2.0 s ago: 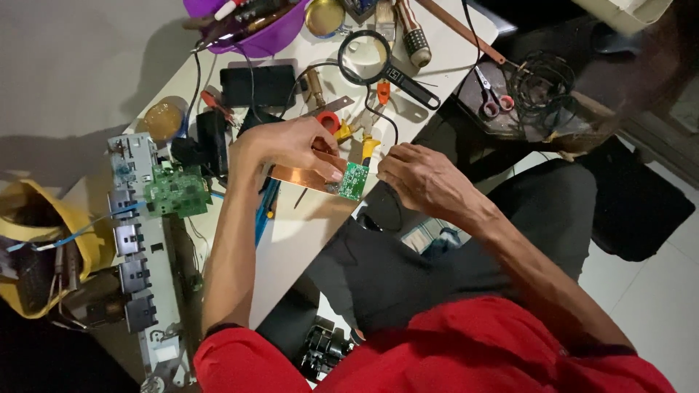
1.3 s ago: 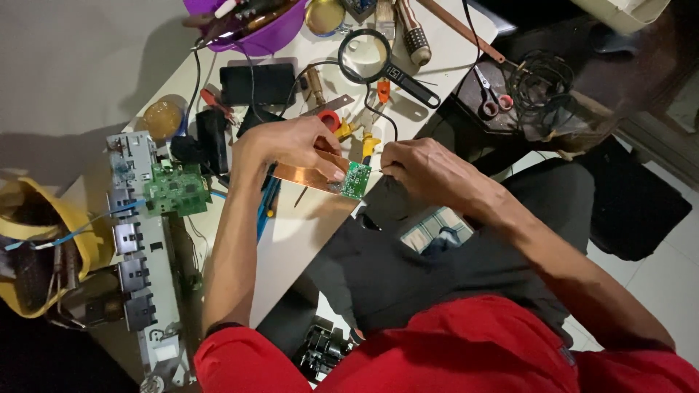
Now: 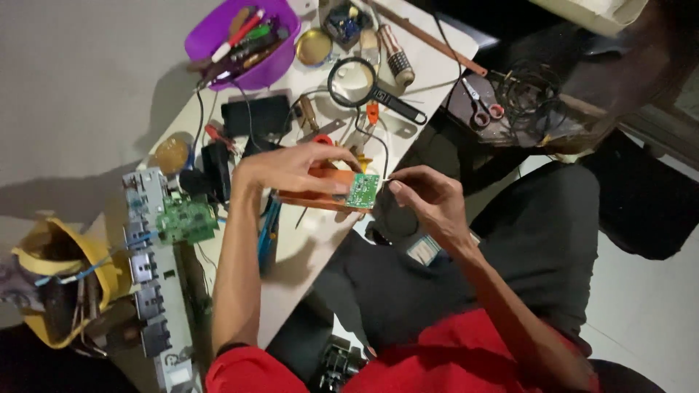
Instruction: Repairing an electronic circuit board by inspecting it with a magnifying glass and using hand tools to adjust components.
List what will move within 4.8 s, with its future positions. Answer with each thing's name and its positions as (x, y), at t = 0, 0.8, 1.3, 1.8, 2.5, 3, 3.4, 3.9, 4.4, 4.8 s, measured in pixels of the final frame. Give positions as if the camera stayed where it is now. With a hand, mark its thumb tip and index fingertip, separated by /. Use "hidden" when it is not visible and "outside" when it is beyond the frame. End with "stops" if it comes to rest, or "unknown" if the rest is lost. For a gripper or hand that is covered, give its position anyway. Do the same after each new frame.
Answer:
green circuit board with copper-coloured plate: (333, 191) (342, 169) (338, 176) (320, 198) (300, 218) (295, 221) (294, 218) (273, 209) stops
small scissors with red and white handles: (481, 107) (481, 107) (481, 107) (481, 107) (481, 107) (481, 107) (481, 107) (481, 107) (481, 107) (459, 94)
short thin wire piece: (413, 99) (413, 99) (413, 99) hidden hidden (386, 99) (384, 120) (397, 195) (422, 169) (425, 157)
black power cord with plug: (400, 224) (410, 206) (401, 207) (376, 220) (347, 211) stops
left hand: (344, 193)/(358, 173) (327, 155)/(372, 161) (329, 173)/(371, 151) (320, 229)/(329, 181) (300, 244)/(308, 201) (294, 240)/(302, 199) (292, 240)/(295, 194) (391, 211)/(392, 202) (415, 176)/(419, 168) (419, 161)/(419, 157)
right hand: (395, 189)/(394, 178) (418, 155)/(421, 147) (415, 158)/(413, 150) (369, 180)/(365, 173) (365, 156)/(365, 154) (363, 117)/(367, 121) (371, 132)/(372, 131) (407, 194)/(401, 188) (427, 175)/(430, 160) (453, 111)/(459, 103)

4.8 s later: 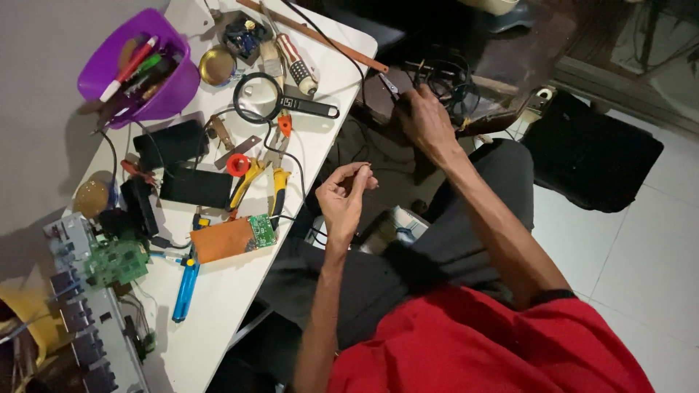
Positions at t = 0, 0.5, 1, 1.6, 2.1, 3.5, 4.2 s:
small scissors with red and white handles: (398, 95) (396, 97) (376, 162) (386, 172) (393, 175) (395, 166) (396, 105)
short thin wire piece: (369, 166) (364, 158) (354, 152) (366, 155) (370, 158) (383, 158) (383, 195)
left hand: (366, 170)/(367, 166) (361, 162)/(363, 160) (347, 154)/(351, 154) (364, 157)/(366, 156) (366, 162)/(366, 158) (381, 160)/(378, 159) (376, 200)/(378, 194)
right hand: (401, 110)/(405, 100) (406, 111)/(411, 99) (389, 185)/(385, 155) (396, 195)/(385, 161) (402, 198)/(386, 163) (399, 187)/(397, 162) (403, 123)/(404, 114)

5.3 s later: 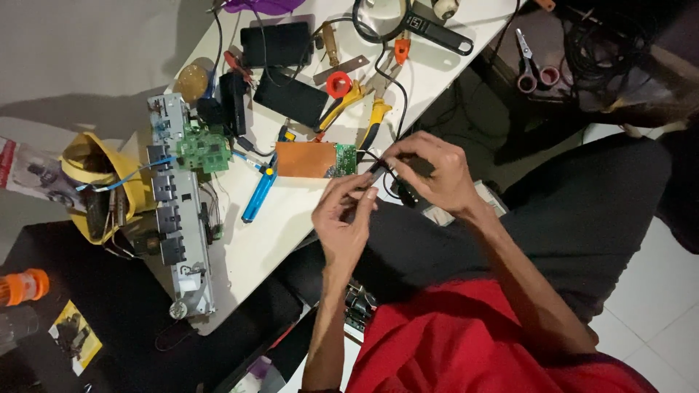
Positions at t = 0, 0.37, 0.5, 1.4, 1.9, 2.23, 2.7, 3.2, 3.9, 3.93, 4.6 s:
short thin wire piece: (382, 159) (380, 147) (379, 146) (380, 149) (380, 149) (377, 150) (374, 152) (370, 152) (370, 157) stops
left hand: (374, 187)/(370, 176) (367, 182)/(342, 146) (367, 182)/(342, 140) (368, 183)/(350, 140) (376, 180)/(372, 150) (375, 179)/(368, 144) (375, 176)/(370, 142) (375, 169)/(368, 140) (370, 168)/(368, 143) stops
right hand: (392, 162)/(389, 154) (389, 148)/(385, 142) (388, 147)/(384, 141) (389, 151)/(388, 146) (390, 150)/(388, 145) (386, 151)/(384, 145) (383, 156)/(378, 150) (384, 157)/(376, 149) (385, 162)/(378, 157) stops

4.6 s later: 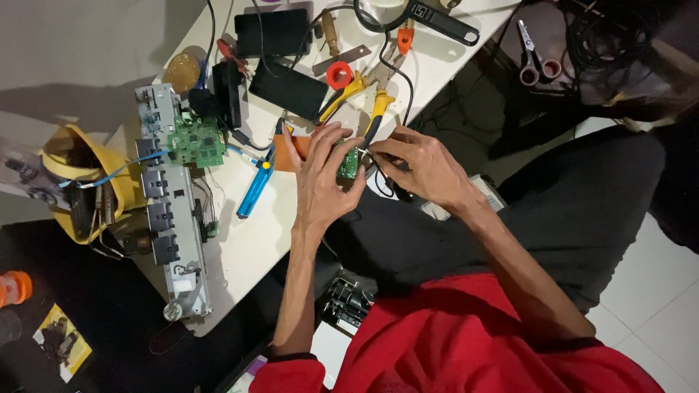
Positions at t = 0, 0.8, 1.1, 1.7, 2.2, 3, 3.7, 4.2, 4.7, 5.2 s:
left hand: (363, 163)/(365, 138) (363, 163)/(365, 140) (371, 160)/(368, 139) (369, 152)/(369, 152) stops

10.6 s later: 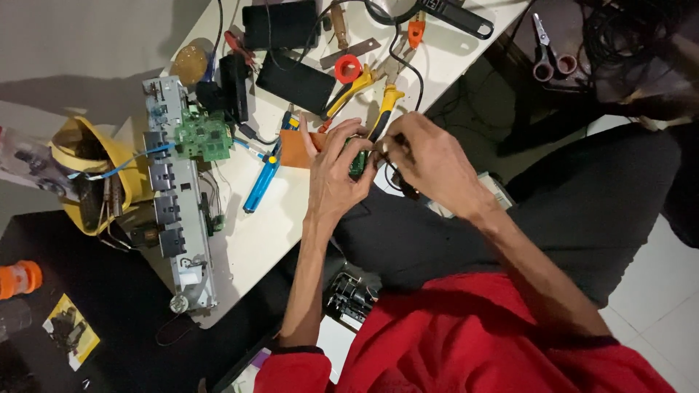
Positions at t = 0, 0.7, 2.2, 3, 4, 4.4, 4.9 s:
green circuit board with copper-coloured plate: (322, 153) (329, 153) (373, 139) (386, 121) (399, 119) (389, 119) (392, 121)
short thin wire piece: (378, 147) (374, 149) (456, 105) (479, 89) (471, 85) (474, 84) (479, 83)
left hand: (375, 149)/(372, 149) (362, 174)/(358, 132) (393, 98)/(409, 91) (412, 75)/(415, 70) (440, 97)/(453, 75) (418, 80)/(428, 70) (406, 75)/(412, 72)
right hand: (392, 146)/(390, 136) (385, 156)/(381, 147) (469, 107)/(461, 98) (492, 101)/(489, 90) (480, 106)/(485, 93) (485, 98)/(488, 89) (487, 100)/(487, 88)

